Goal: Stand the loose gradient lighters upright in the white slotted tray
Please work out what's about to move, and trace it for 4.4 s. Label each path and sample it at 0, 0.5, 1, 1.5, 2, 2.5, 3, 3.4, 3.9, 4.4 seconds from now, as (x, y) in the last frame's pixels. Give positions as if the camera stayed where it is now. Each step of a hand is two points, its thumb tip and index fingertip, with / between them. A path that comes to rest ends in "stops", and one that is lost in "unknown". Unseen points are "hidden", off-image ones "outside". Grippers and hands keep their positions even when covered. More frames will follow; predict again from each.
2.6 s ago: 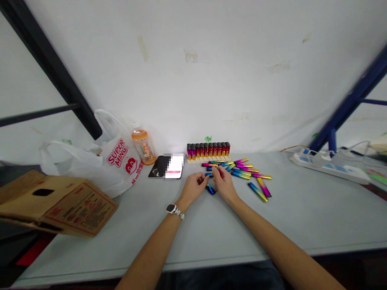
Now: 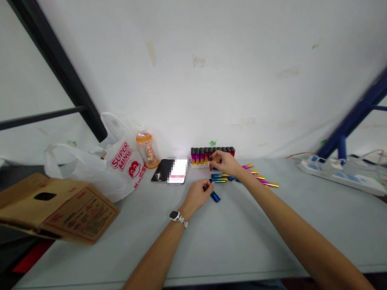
pink-gold gradient lighter: (214, 164) (229, 173) (223, 184) (225, 183) (223, 182) (224, 176) (212, 154) (207, 156) stops
left hand: (215, 183)/(210, 192) (215, 184)/(210, 193) (216, 185)/(211, 193) (216, 185)/(211, 194) (216, 185)/(211, 194) (216, 186)/(212, 195) (216, 186)/(212, 194) (215, 186)/(211, 195) (216, 185)/(211, 194) (245, 180)/(249, 177)
right hand: (211, 163)/(212, 160) (224, 166)/(226, 173) (217, 180)/(220, 188) (217, 176)/(221, 187) (219, 179)/(221, 188) (219, 172)/(219, 175) (210, 155)/(210, 151) (206, 154)/(206, 153) (209, 158)/(208, 150) (256, 174)/(251, 169)

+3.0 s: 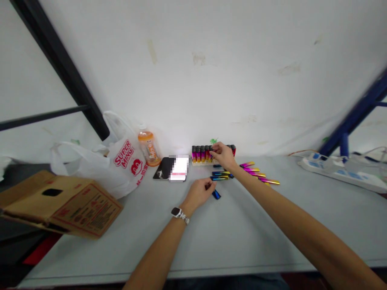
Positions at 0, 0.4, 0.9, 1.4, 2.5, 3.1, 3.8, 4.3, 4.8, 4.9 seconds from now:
pink-gold gradient lighter: (273, 192) (273, 192) (273, 192) hidden (252, 189) (251, 193) stops
blue-gold gradient lighter: hidden hidden hidden (268, 196) (249, 197) stops
left hand: (216, 183)/(212, 191) (216, 183)/(212, 192) (216, 182)/(212, 191) (246, 177)/(249, 174) (233, 170)/(238, 166) (226, 172)/(229, 171) (222, 168)/(227, 177) (222, 169)/(226, 179) (224, 172)/(223, 180) (223, 172)/(223, 180)
right hand: (210, 152)/(211, 149) (207, 152)/(207, 150) (209, 156)/(208, 148) (256, 171)/(251, 166) (244, 172)/(236, 168) (236, 175)/(237, 173) (238, 159)/(235, 173) (237, 163)/(233, 177) stops

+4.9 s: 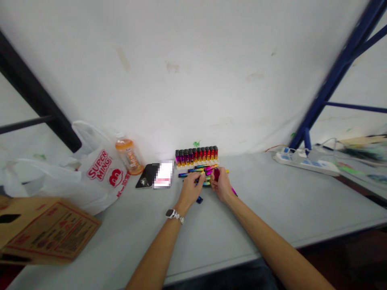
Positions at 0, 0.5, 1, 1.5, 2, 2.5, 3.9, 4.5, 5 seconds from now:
pink-gold gradient lighter: (216, 175) (208, 162) (195, 153) (195, 157) stops
pink-gold gradient lighter: hidden hidden hidden hidden (211, 167) (214, 170) (217, 172) (216, 173) (213, 171)
right hand: (216, 165)/(214, 178) (202, 160)/(203, 161) (194, 154)/(194, 153) (195, 155)/(194, 155) (212, 168)/(209, 165) (215, 176)/(215, 172) (212, 169)/(211, 176) (209, 169)/(209, 177) (208, 168)/(208, 169)

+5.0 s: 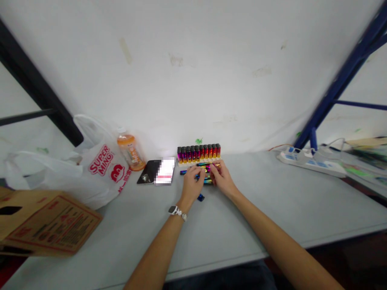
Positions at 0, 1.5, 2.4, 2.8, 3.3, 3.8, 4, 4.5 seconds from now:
pink-gold gradient lighter: (216, 168) (203, 154) stops
right hand: (210, 166)/(211, 167) (206, 154)/(202, 148) (214, 170)/(216, 166) (210, 158)/(211, 159) (218, 162)/(215, 177) (218, 161)/(212, 175) (212, 164)/(210, 170) (212, 168)/(212, 175)

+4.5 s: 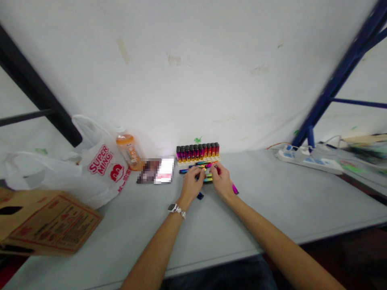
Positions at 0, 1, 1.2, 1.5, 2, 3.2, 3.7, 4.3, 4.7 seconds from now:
pink-gold gradient lighter: (216, 171) (214, 151) (207, 149) stops
pink-gold gradient lighter: (234, 188) (234, 188) (234, 188) (234, 188) (234, 188) (222, 166) (221, 159) (222, 167) (224, 167)
right hand: (211, 166)/(211, 173) (210, 152)/(212, 152) (208, 151)/(208, 147) (206, 151)/(204, 150) (213, 160)/(212, 152) (216, 168)/(220, 169) (219, 156)/(218, 159) (215, 164)/(219, 175) (219, 165)/(221, 173)

